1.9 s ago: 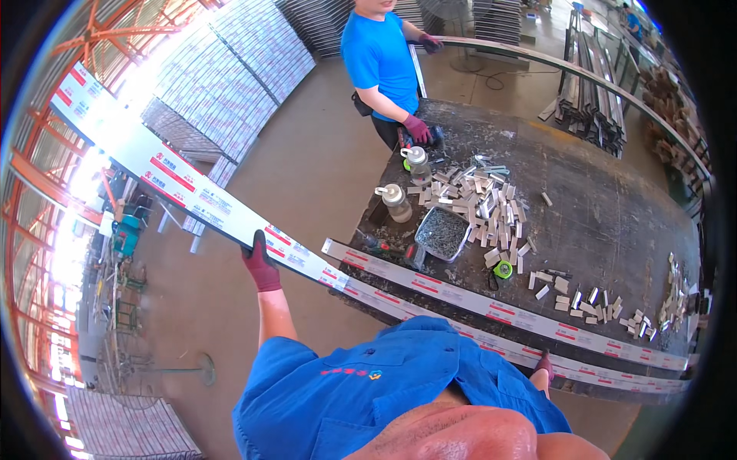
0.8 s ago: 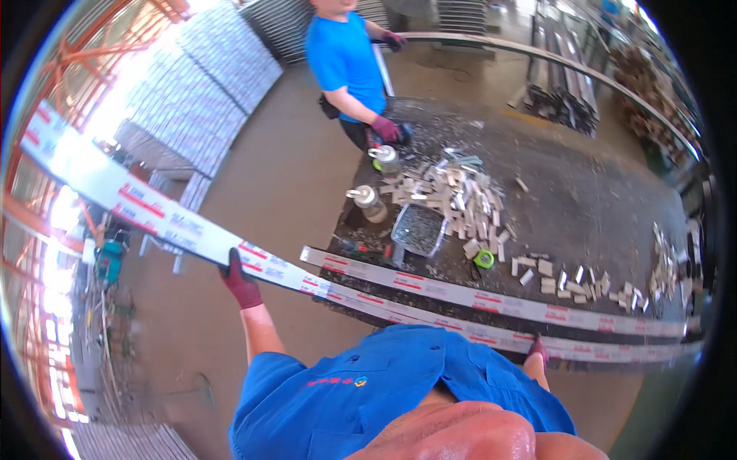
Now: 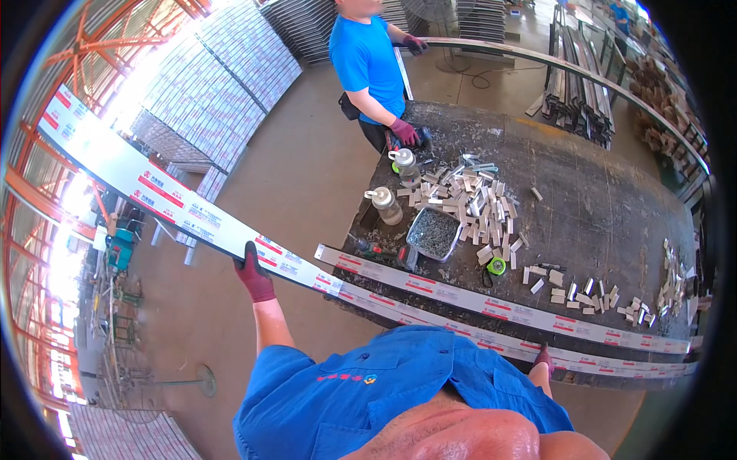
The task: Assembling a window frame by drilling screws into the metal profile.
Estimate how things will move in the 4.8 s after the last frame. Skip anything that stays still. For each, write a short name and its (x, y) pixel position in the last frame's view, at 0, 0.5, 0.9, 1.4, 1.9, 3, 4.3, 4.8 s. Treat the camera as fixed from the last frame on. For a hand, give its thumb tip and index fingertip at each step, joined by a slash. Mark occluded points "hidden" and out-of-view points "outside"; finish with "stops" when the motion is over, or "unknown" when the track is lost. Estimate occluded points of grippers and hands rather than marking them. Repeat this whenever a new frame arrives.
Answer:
U-shaped metal window frame: (518, 350) (518, 350) (518, 348) (524, 353) (523, 353) (510, 355) (415, 405) (386, 402)
left hand: (249, 243)/(242, 234) (251, 241)/(242, 233) (250, 242)/(242, 233) (253, 240)/(246, 233) (249, 246)/(247, 230) (225, 254)/(220, 237) (143, 275)/(141, 253) (151, 227)/(155, 210)
right hand: (544, 348)/(548, 378) (543, 347)/(548, 377) (543, 344)/(549, 374) (563, 350)/(543, 345) (544, 348)/(543, 366) (556, 360)/(545, 348) (484, 392)/(483, 386) (437, 411)/(439, 398)

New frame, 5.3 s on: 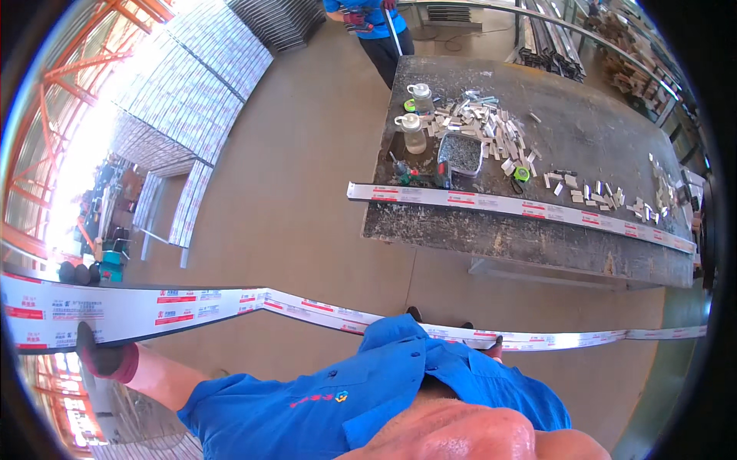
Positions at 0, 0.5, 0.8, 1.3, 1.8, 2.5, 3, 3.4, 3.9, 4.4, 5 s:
U-shaped metal window frame: (478, 339) (492, 344) (501, 344) (507, 332) (524, 330) (505, 316) (526, 309) (499, 294) (492, 284) (465, 296) (600, 325)
straight metal profile with labeled film: (524, 208) (524, 208) (524, 208) (524, 208) (524, 208) (524, 208) (524, 208) (505, 208) (515, 210) (516, 230) (516, 238)
left hand: (76, 326)/(64, 270) (86, 386)/(55, 308) (99, 419)/(61, 344) (231, 333)/(191, 296) (344, 283)/(333, 267) (364, 294)/(361, 284) (342, 296)/(336, 288) (327, 300)/(318, 294) (320, 307)/(299, 292) (327, 299)/(308, 281) (266, 269)/(284, 252)
right hand: (501, 337)/(482, 330) (508, 332)/(491, 325) (510, 325)/(495, 318) (526, 332)/(516, 335) (532, 365)/(522, 366) (490, 413)/(480, 409) (499, 293)/(497, 292) (499, 229)/(506, 204) (502, 223)/(501, 198) (506, 241)/(507, 229) (535, 250)/(533, 231)

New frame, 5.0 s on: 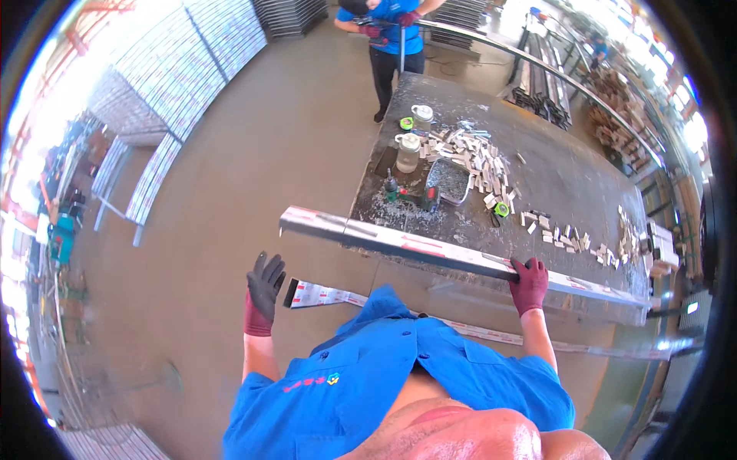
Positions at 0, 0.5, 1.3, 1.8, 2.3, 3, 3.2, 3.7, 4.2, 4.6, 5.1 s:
straight metal profile with labeled film: (501, 267) (517, 297) (562, 294) (541, 291) (579, 301) (586, 320) stops
left hand: (249, 271)/(265, 254) (254, 249)/(270, 241) (257, 249)/(271, 246) (263, 252)/(276, 248) (319, 225)/(332, 223) (325, 225)/(340, 219) (328, 226)/(342, 220) (328, 233)/(342, 226) (325, 235)/(338, 226) (322, 233)/(335, 224) (312, 233)/(325, 223)
right hand: (513, 279)/(514, 261) (515, 309)/(519, 288) (567, 321)/(559, 310) (577, 314)/(568, 306) (581, 304)/(573, 302) (600, 319)/(591, 314) (602, 317)/(592, 314) stops

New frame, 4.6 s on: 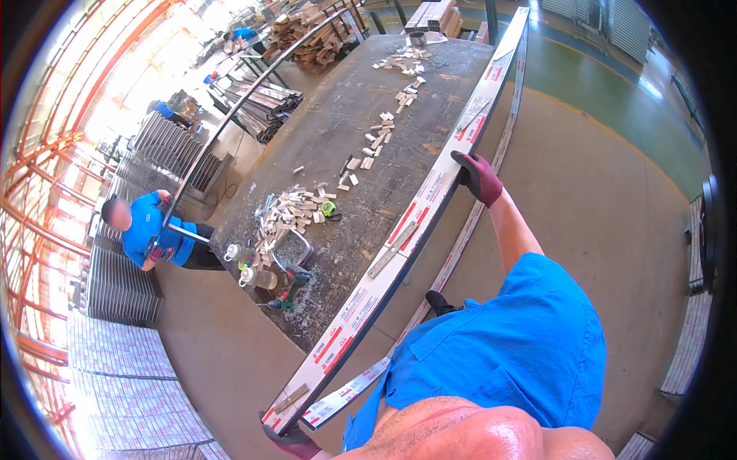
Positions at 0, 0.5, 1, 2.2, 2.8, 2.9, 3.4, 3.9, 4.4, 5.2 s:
U-shaped metal window frame: (474, 216) (474, 216) (474, 216) (474, 216) (474, 216) (474, 216) (474, 216) (474, 216) (474, 216) (334, 404)
straight metal profile with labeled film: (428, 198) (428, 201) (426, 203) (427, 205) (424, 205) (423, 223) (351, 323) (366, 323) (369, 327) (373, 330)
left hand: (271, 419)/(272, 403) (269, 425)/(269, 409) (266, 429)/(265, 413) (262, 429)/(260, 414) (269, 426)/(267, 411) (278, 426)/(278, 414) (279, 417)/(276, 405) (282, 423)/(284, 396) (286, 422)/(281, 403) (301, 417)/(290, 406)
right hand: (457, 153)/(450, 158) (456, 154)/(448, 158) (455, 155)/(447, 160) (457, 159)/(449, 160) (458, 160)/(449, 158) (469, 161)/(456, 159) (419, 224)/(405, 229) (430, 226)/(418, 229) (429, 236)/(420, 242) (384, 371)/(379, 367)

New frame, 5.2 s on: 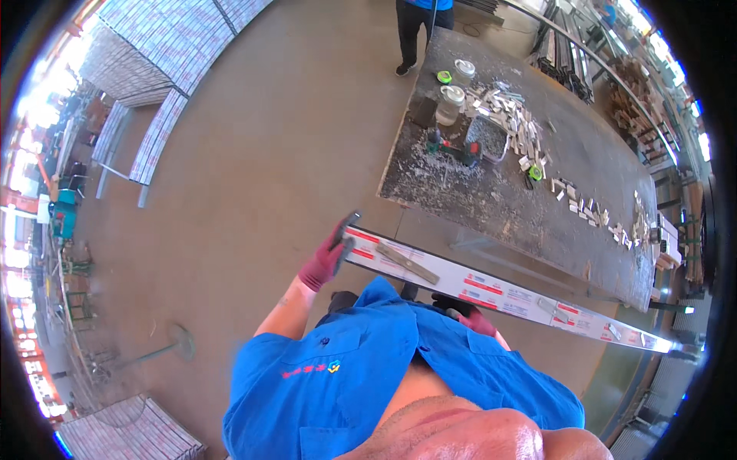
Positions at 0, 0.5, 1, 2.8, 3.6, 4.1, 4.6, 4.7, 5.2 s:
U-shaped metal window frame: (348, 247) (401, 251) (405, 256) (382, 317) (382, 315) (379, 316) (377, 303) (371, 311) (364, 299)
straight metal profile with labeled film: (507, 298) (518, 293) (517, 288) (539, 355) (558, 338) (553, 347) (552, 338) (546, 356) (538, 337)
left hand: (350, 240)/(351, 215) (326, 249)/(339, 213) (296, 223)/(313, 203) (317, 119)/(317, 122) (323, 109)/(323, 113) (321, 108)/(321, 112) (321, 106)/(321, 110) (325, 108)/(324, 111) (344, 114)/(345, 116)
right hand: (449, 312)/(441, 299) (403, 261)/(390, 249) (408, 263)/(404, 252) (405, 337)/(412, 355) (414, 310)/(411, 332) (413, 313)/(410, 337) (413, 301)/(410, 309) (403, 308)/(402, 330) (385, 279)/(397, 314)

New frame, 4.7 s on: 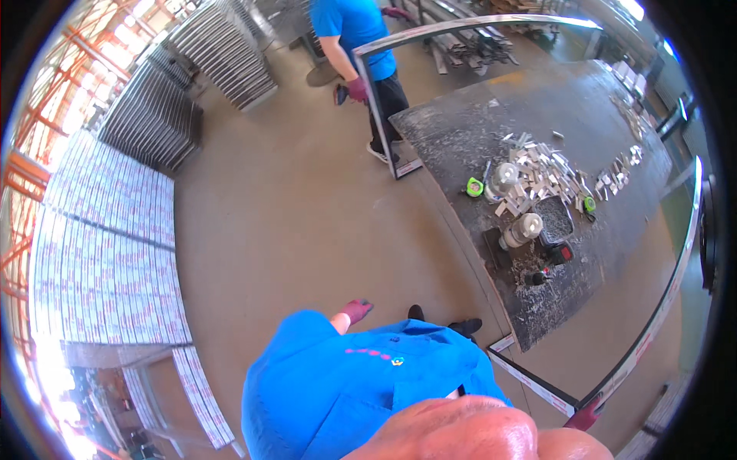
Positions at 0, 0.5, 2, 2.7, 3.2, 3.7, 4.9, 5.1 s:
U-shaped metal window frame: (532, 383) (525, 384) (610, 262) stops
green cordless drill: (550, 262) (550, 262) (554, 264) (627, 341) (627, 339) (626, 333) stops
left hand: (370, 304)/(367, 303) (403, 300)/(399, 296) (553, 256)/(547, 257) (650, 310)/(640, 323) (542, 241)/(542, 222) (528, 226)/(533, 220) (535, 194)/(529, 191) (542, 197)/(536, 193)
right hand: (600, 392)/(599, 396) (584, 395)/(597, 396) (589, 356)/(607, 331) (610, 337)/(610, 324) (619, 340)/(627, 331) (615, 335)/(622, 325) stops

